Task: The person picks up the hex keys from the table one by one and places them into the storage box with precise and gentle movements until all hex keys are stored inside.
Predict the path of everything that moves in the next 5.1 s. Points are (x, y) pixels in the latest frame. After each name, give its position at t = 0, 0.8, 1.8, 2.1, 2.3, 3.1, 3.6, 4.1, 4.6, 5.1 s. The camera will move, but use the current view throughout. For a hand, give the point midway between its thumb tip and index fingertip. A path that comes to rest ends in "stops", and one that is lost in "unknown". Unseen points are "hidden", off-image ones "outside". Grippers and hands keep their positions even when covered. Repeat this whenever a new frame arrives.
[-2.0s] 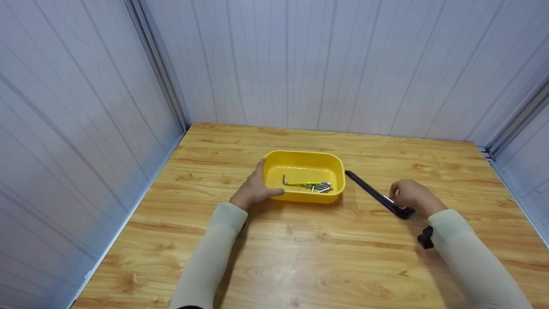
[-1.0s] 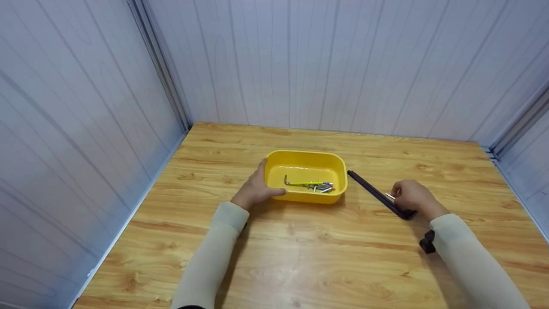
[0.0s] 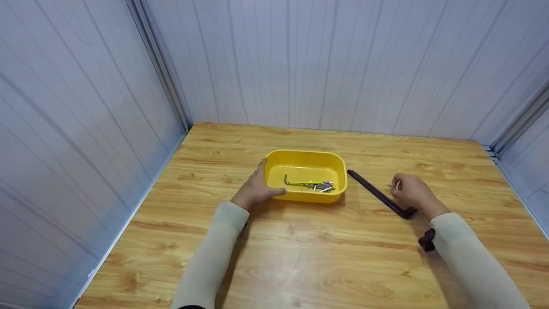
small silver hex key: (394, 188) (380, 181) (350, 170) (341, 171) (332, 171) (317, 179) (316, 182) stops
right hand: (390, 188) (378, 181) (348, 171) (339, 171) (331, 172) (316, 180) (314, 182) stops

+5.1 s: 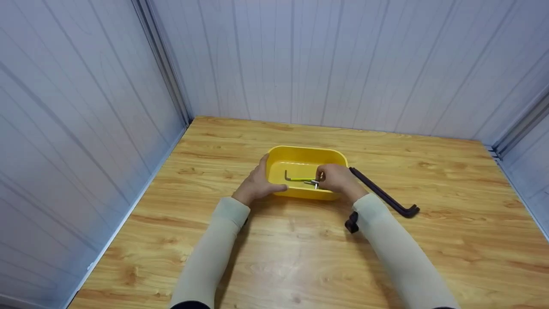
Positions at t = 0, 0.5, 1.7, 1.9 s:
right hand: (315, 182) (313, 174) (341, 158) (347, 159)

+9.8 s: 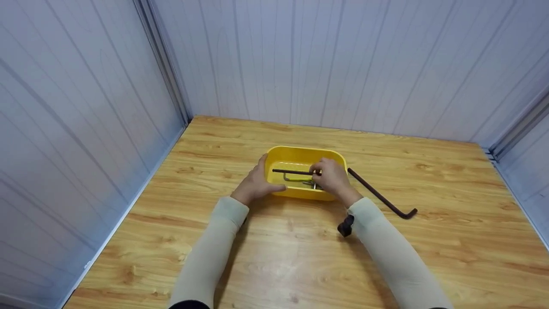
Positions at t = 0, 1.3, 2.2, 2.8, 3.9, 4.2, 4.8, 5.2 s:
right hand: (309, 174) (308, 181) (308, 182) (309, 179) (325, 160) (342, 165) (360, 176) (365, 185)

